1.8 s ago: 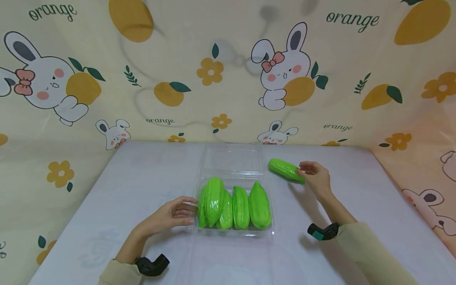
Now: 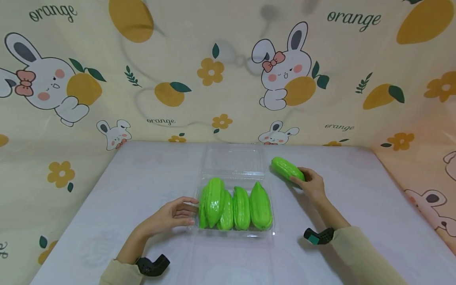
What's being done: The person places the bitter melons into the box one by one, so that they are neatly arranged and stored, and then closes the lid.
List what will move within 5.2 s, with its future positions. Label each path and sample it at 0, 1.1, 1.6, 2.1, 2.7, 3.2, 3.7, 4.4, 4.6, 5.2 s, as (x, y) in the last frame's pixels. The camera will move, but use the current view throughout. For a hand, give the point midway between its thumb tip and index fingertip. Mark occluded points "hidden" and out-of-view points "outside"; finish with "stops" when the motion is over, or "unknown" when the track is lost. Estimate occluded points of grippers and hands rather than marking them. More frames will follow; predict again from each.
green bitter melon: (288, 170) (287, 174) (284, 175) (284, 177) (284, 175) (276, 178) (270, 180) (261, 183) (260, 184) (251, 189)
right hand: (299, 172) (298, 175) (296, 177) (294, 181) (295, 180) (287, 185) (279, 188) (271, 189) (269, 190) (263, 191)

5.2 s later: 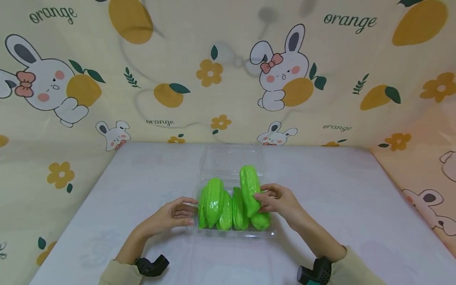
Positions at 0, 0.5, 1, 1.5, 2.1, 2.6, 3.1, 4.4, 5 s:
green bitter melon: (250, 189) (246, 191) (240, 193) (236, 195) (233, 196) (232, 199) stops
left hand: (201, 212) (200, 212) (200, 212) (200, 212) (200, 212) (200, 212) (201, 212) (195, 184) (200, 173)
right hand: (261, 192) (256, 193) (250, 193) (246, 194) (242, 195) (240, 199) (242, 201) (271, 178) (271, 174)

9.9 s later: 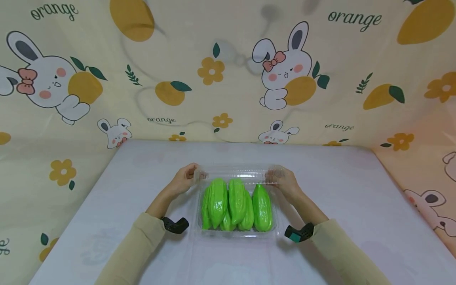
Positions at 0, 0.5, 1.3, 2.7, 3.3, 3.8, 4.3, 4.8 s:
left hand: (208, 174) (208, 176) (206, 177) (203, 180) (204, 180) (203, 185) (205, 184) (211, 176)
right hand: (270, 175) (268, 174) (281, 178) (281, 183) (283, 194) (285, 215) (285, 223) (288, 209)

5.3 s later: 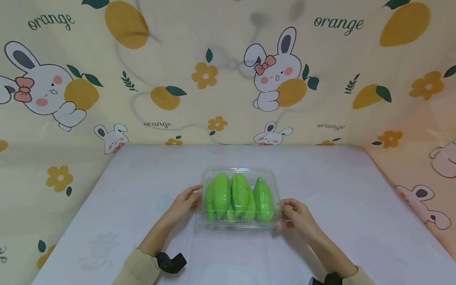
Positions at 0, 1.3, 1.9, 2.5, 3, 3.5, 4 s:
left hand: (205, 189) (205, 219) stops
right hand: (283, 206) (285, 207) (280, 223) stops

